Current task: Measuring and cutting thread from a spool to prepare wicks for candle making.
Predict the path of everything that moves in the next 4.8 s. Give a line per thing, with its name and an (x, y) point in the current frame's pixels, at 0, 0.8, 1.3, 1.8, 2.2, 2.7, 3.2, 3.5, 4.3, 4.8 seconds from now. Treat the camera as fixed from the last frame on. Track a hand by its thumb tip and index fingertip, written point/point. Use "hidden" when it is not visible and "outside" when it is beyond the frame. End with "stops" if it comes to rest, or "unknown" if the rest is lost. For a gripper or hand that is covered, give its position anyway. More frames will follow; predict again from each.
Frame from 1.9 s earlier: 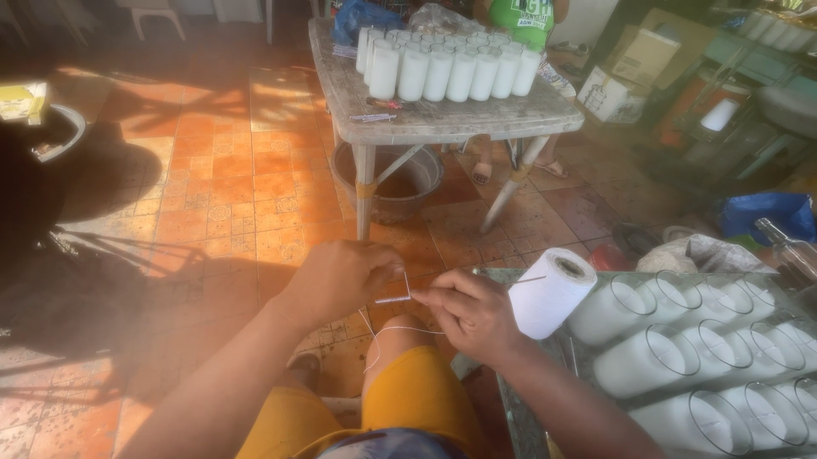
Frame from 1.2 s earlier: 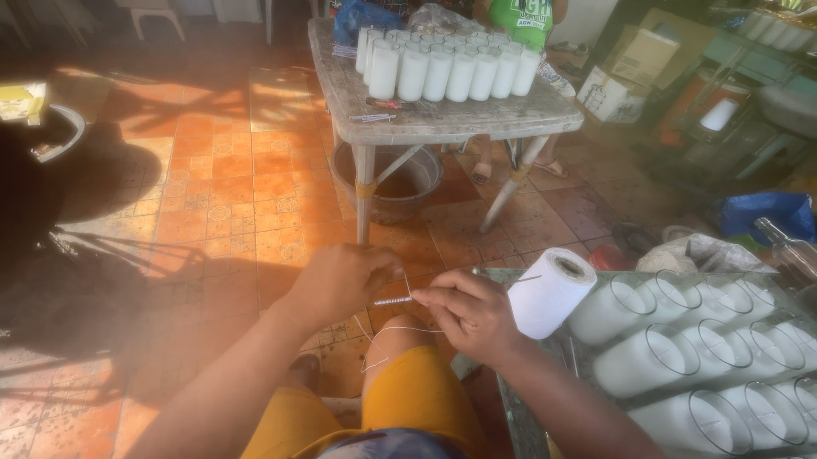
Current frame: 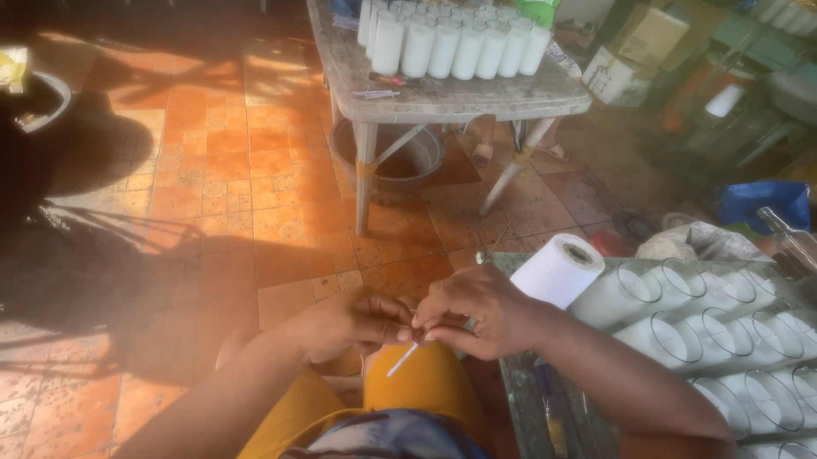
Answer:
thin stick wrapped with white thread: (419, 343) (405, 257) (336, 316) (338, 344) (351, 351) (356, 346) (359, 353) (363, 354) (368, 360) (377, 364)
strand of white thread: hidden (406, 312) (477, 316) stops
left hand: (414, 341)/(425, 341) (380, 246)/(385, 246) (386, 291)/(385, 279) (398, 307)/(389, 297) (409, 317)/(401, 306) (401, 315)/(394, 306) (407, 323)/(402, 309) (419, 331)/(409, 316) stops
right hand: (426, 329)/(416, 331) (405, 267)/(403, 249) (412, 275)/(407, 272) (419, 289)/(412, 281) (432, 292)/(428, 296) (433, 298)/(407, 261) (441, 302)/(435, 301) (442, 305)/(435, 302) (446, 314)/(420, 277) (453, 312)/(429, 280)

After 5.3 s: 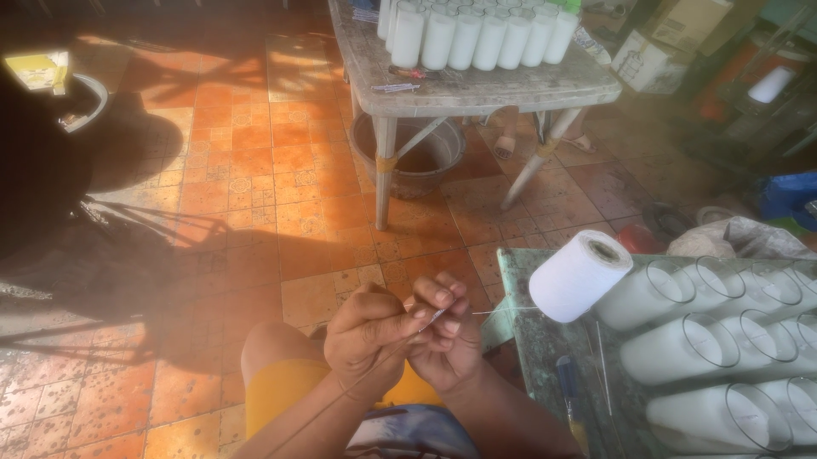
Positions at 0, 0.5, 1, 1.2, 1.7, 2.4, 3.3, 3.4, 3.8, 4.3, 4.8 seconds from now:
thin stick wrapped with white thread: (389, 357) (394, 353) (395, 352) (399, 351) (396, 347) (391, 339) (391, 337) (393, 338) (401, 334) stops
right hand: (461, 303)/(459, 294) (454, 299)/(454, 276) (470, 303)/(463, 301) (458, 304)/(463, 277) (474, 298)/(461, 291) (470, 296)/(439, 263) (465, 288)/(464, 281) (472, 286)/(458, 282) (451, 306)/(460, 265) (484, 297)/(468, 288) (476, 290)/(450, 259)

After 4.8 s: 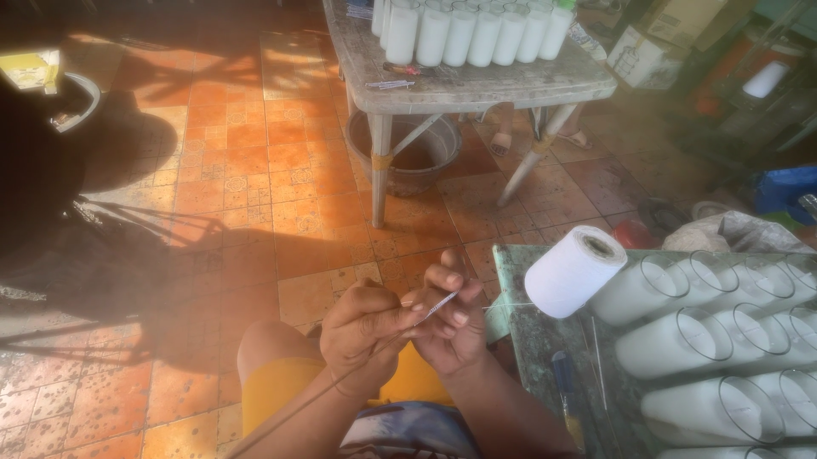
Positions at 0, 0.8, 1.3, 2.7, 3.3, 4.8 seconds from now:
right hand: (473, 287)/(447, 256) (462, 287)/(455, 246) (487, 289)/(452, 255) (483, 282)/(479, 283) (478, 274)/(462, 278) (482, 276)/(468, 278)

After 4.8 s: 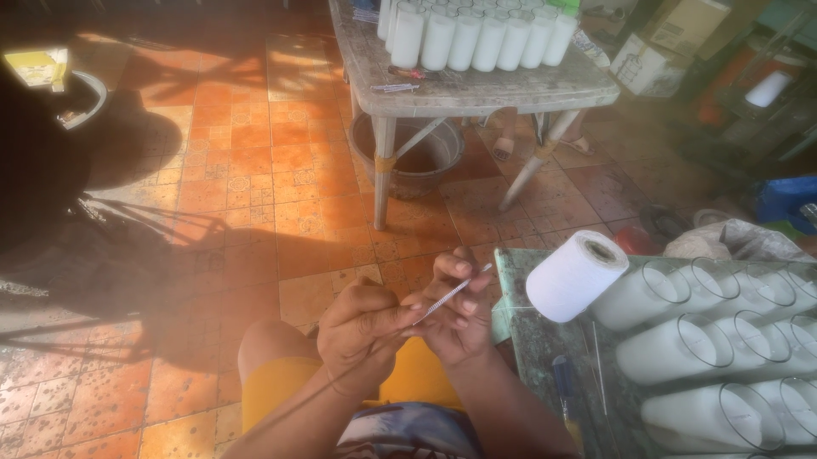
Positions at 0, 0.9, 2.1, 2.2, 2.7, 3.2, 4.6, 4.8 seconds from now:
right hand: (486, 278)/(473, 279) (472, 286)/(477, 261) (491, 275)/(478, 282) (494, 277)/(468, 263) (494, 273)/(473, 274) (494, 276)/(475, 282) (479, 276)/(483, 247) (498, 271)/(472, 254)

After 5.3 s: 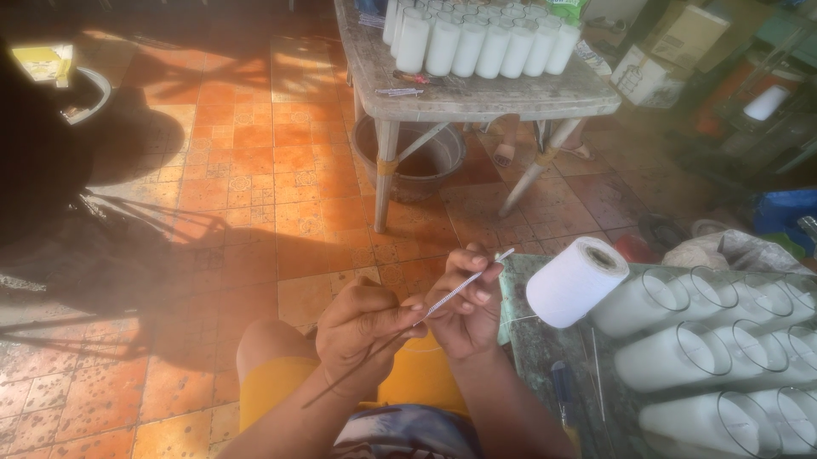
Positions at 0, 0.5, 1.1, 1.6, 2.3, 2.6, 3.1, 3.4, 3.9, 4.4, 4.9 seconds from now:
thin stick wrapped with white thread: (421, 319) (424, 317) (428, 316) (431, 313) (436, 315) (435, 305) (441, 303) (444, 301) stops
right hand: (498, 268)/(487, 269) (499, 269)/(491, 265) (507, 266)/(486, 255) (503, 266)/(494, 268) (515, 274)/(488, 247) (492, 268)/(499, 252) (504, 268)/(507, 260) (517, 272)/(501, 252) (517, 274)/(504, 257) (522, 272)/(487, 243) (521, 270)/(497, 257)

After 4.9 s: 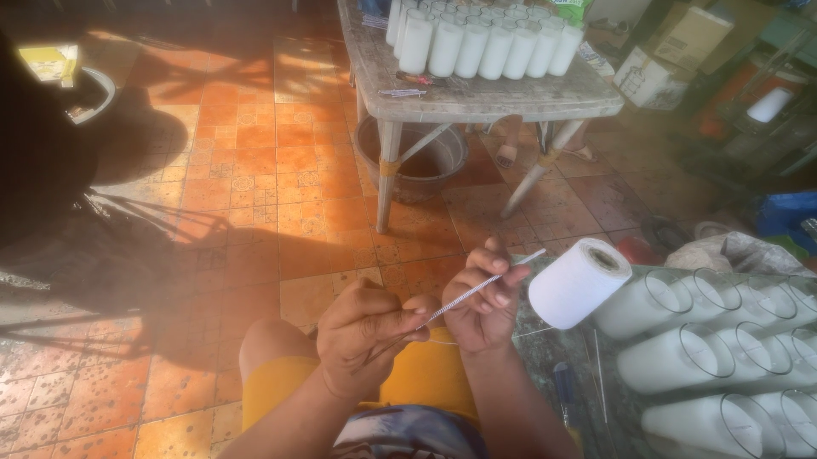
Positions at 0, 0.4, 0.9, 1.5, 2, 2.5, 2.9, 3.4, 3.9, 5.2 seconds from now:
thin stick wrapped with white thread: (454, 302) (456, 300) (461, 296) (464, 296) (468, 289) (468, 286) (468, 287) (469, 287) (471, 287) (477, 285)
strand of white thread: (514, 337) (514, 338) (514, 335) (515, 333) (516, 331) (516, 330) (445, 350) (438, 347) (437, 327) (435, 324)
right hand: (525, 271)/(501, 258) (515, 269)/(511, 262) (507, 271)/(515, 253) (517, 268)/(518, 260) (502, 281)/(519, 247) (505, 274)/(515, 243) (525, 272)/(511, 253) (527, 276)/(509, 256) (528, 277)/(510, 260) (519, 269)/(507, 269)

